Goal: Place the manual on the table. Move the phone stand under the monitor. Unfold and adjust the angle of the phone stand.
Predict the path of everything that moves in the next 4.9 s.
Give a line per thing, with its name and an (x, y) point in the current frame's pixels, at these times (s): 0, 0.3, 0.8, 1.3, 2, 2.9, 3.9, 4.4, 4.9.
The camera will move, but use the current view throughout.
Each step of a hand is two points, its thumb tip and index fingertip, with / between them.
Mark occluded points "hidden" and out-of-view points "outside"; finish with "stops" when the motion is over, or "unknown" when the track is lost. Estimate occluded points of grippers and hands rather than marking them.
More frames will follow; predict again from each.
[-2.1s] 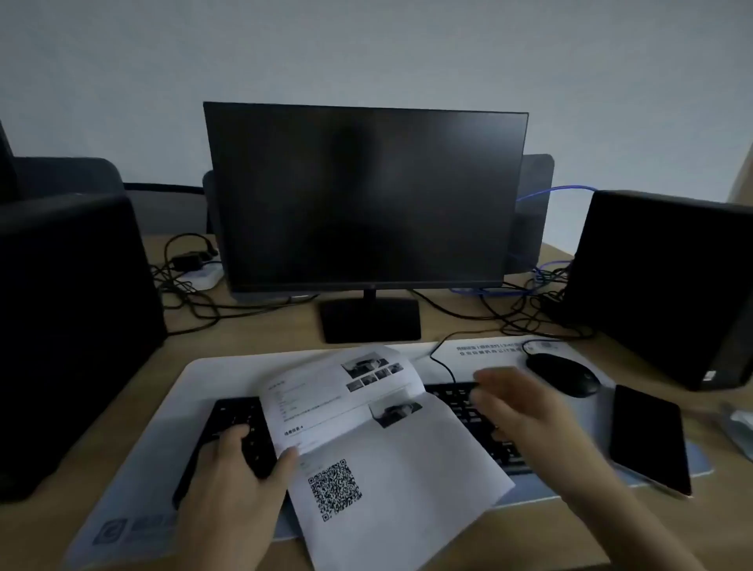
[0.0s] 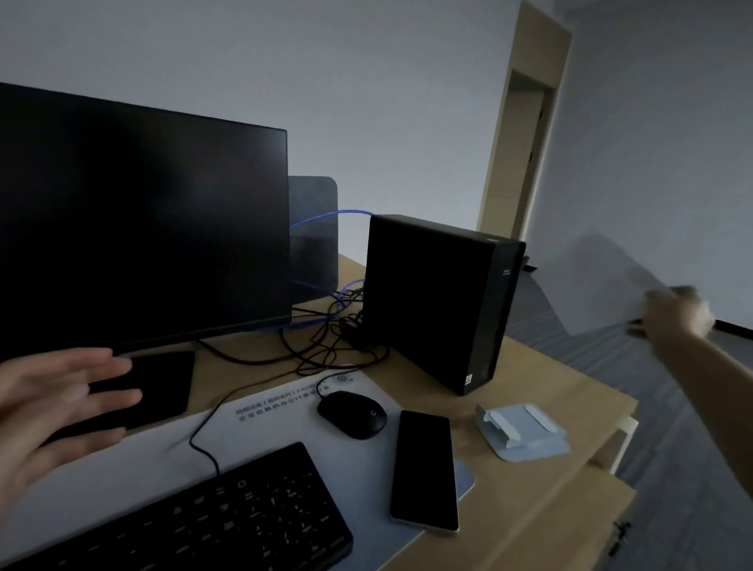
white paper manual: (598, 285) (542, 358) (528, 359) (521, 360) (521, 360) (521, 360) hidden hidden hidden
silver folding phone stand: (521, 430) (521, 430) (521, 430) (521, 430) (528, 427) (160, 404) outside outside outside
right hand: (656, 295)/(655, 296) (580, 365)/(581, 367) (536, 370)/(560, 364) (532, 400)/(536, 386) (538, 414)/(538, 402) (195, 394)/(207, 369) outside outside outside

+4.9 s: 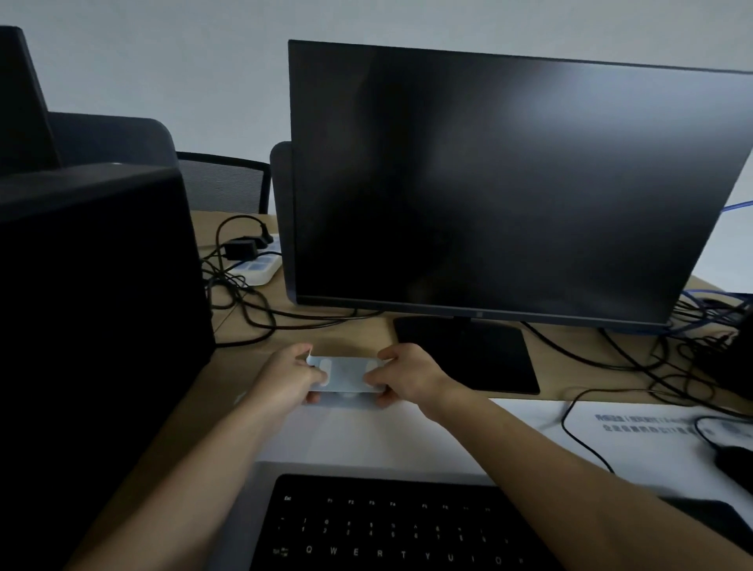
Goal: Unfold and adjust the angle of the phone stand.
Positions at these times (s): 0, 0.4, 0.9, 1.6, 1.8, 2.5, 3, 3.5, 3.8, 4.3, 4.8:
silver folding phone stand: (346, 377) (330, 391) (336, 397) (334, 399) (333, 398) (326, 399) (330, 401) (333, 400) (334, 404) (333, 390) (339, 385)
left hand: (323, 375)/(309, 343) (304, 393)/(292, 357) (313, 401)/(295, 363) (319, 443)/(300, 349) (325, 439)/(304, 348) (315, 429)/(280, 350) (309, 436)/(300, 402) (313, 427)/(309, 396) (317, 422)/(291, 366) (320, 423)/(318, 410) (333, 422)/(332, 412)
right hand: (364, 379)/(377, 354) (349, 397)/(360, 371) (351, 405)/(368, 374) (347, 424)/(352, 359) (348, 423)/(354, 357) (316, 424)/(310, 357) (338, 432)/(337, 380) (353, 423)/(346, 380) (308, 432)/(314, 394) (305, 404)/(302, 353) (357, 413)/(345, 372)

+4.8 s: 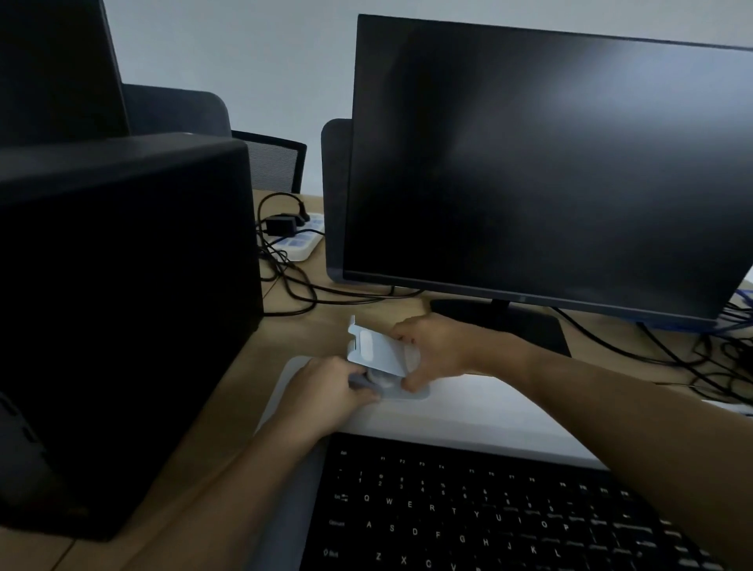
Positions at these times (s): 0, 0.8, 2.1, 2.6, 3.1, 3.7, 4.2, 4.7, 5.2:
silver folding phone stand: (382, 358) (385, 356) (395, 346) (394, 349) (400, 347) (396, 344) (388, 346) (398, 341) (393, 338)
left hand: (378, 391)/(375, 382) (381, 390)/(373, 358) (383, 387)/(378, 356) (384, 388)/(380, 357) (388, 393)/(385, 359) (384, 394)/(383, 359) (408, 401)/(396, 356) (398, 392)/(389, 355) (386, 384)/(387, 350)
right hand: (401, 384)/(388, 347) (416, 362)/(389, 326) (396, 322)/(406, 319) (398, 321)/(412, 329) (415, 327)/(420, 334) (407, 316)/(405, 317) (404, 318)/(402, 323) (409, 313)/(406, 324) (395, 315)/(390, 322)

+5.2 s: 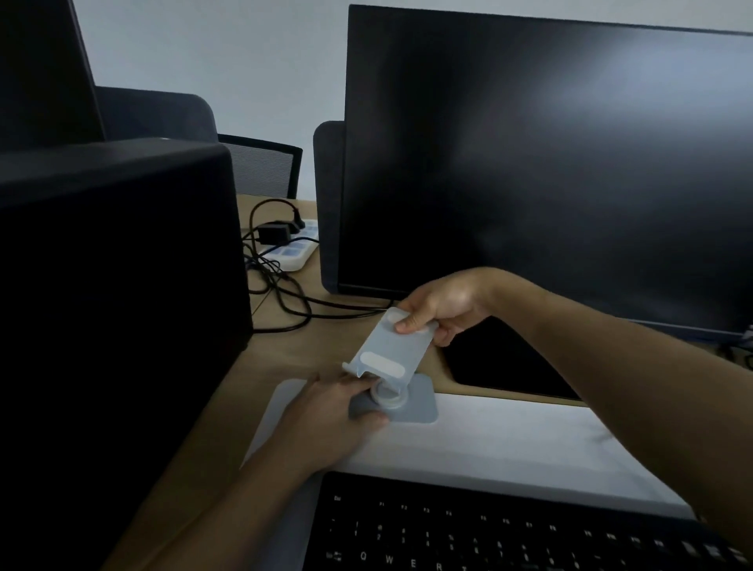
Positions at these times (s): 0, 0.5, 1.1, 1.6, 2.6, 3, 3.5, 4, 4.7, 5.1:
silver folding phone stand: (393, 359) (392, 362) (392, 367) (397, 367) (393, 368) (394, 369) (394, 369) (393, 362) (358, 364) (357, 368)
left hand: (386, 411)/(387, 371) (384, 413)/(367, 417) (378, 409)/(380, 392) (378, 411)/(383, 385) (370, 408)/(379, 385) (375, 407)/(384, 386) (378, 406)/(384, 388) (376, 419)/(366, 372) (402, 429)/(374, 370) (395, 431)/(355, 390)
right hand: (395, 333)/(389, 341) (391, 338)/(382, 336) (356, 326)/(394, 331) (352, 332)/(379, 329) (354, 326)/(389, 331) (354, 329)/(385, 332) (357, 329)/(388, 322) (390, 307)/(393, 313) (377, 327)/(374, 331) (371, 327)/(369, 327)

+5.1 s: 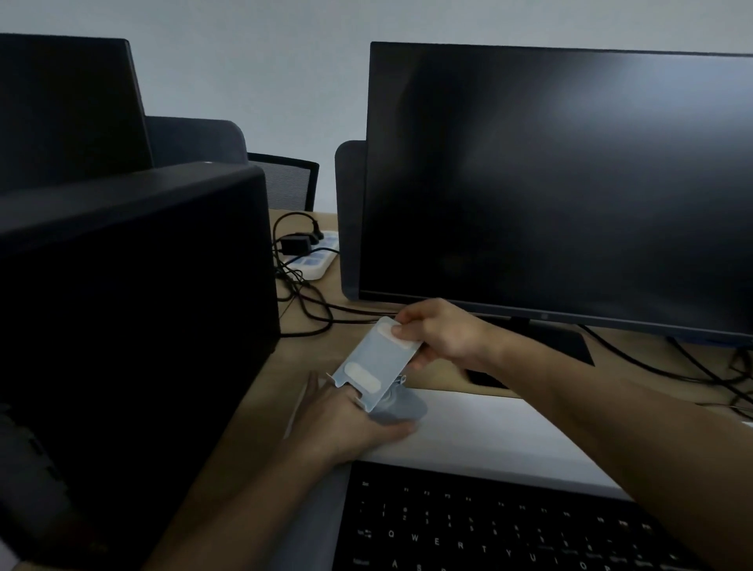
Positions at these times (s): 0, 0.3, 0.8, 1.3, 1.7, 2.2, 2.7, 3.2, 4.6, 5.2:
silver folding phone stand: (379, 367) (382, 365) (389, 349) (401, 363) (407, 373) (408, 378) (410, 391) (385, 334) (377, 368) (387, 364)
left hand: (416, 424)/(377, 389) (408, 424)/(367, 390) (398, 388)/(386, 371) (396, 410)/(385, 375) (405, 413)/(399, 369) (394, 413)/(385, 392) (393, 422)/(407, 383) (348, 358)/(345, 341) (369, 411)/(346, 337) (377, 379)/(364, 384)
right hand: (391, 329)/(389, 329) (391, 325)/(386, 328) (407, 311)/(402, 317) (414, 317)/(407, 322) (393, 322)/(389, 329) (392, 350)/(396, 338) (395, 354)/(401, 347) (400, 294)/(399, 301) (405, 326)/(405, 338) (397, 328)/(392, 325)

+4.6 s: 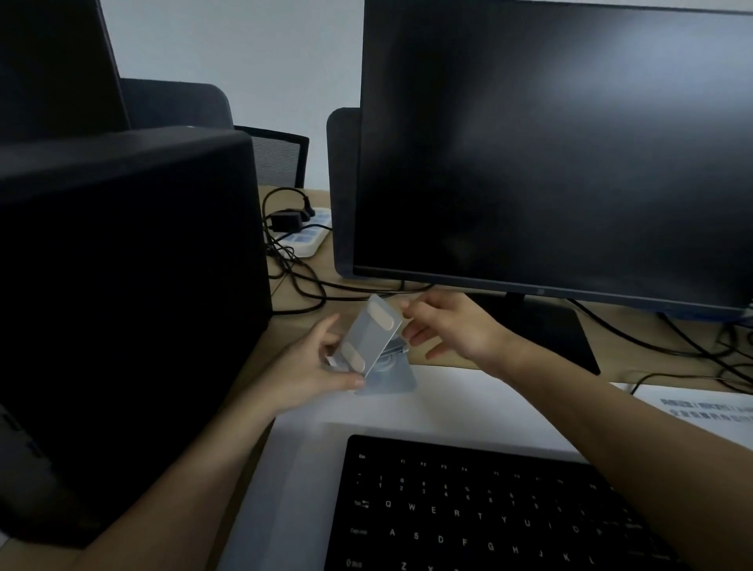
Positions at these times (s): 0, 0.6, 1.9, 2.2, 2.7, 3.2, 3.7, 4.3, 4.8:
silver folding phone stand: (372, 344) (383, 339) (404, 358) (402, 355) (404, 357) (423, 368) (417, 375) (419, 376) (381, 351)
left hand: (364, 386)/(340, 313) (372, 355)/(359, 360) (374, 384)/(386, 377) (374, 378)/(375, 386) (361, 380)/(373, 380) (385, 391)/(383, 383) (385, 388)/(381, 388) (375, 367)/(388, 347) (362, 338)/(368, 329)
right hand: (401, 301)/(401, 313) (392, 304)/(387, 301) (407, 316)/(412, 328) (411, 312)/(414, 333) (421, 312)/(413, 329) (430, 320)/(424, 338) (432, 333)/(434, 358) (431, 342)/(435, 352) (394, 314)/(395, 321)

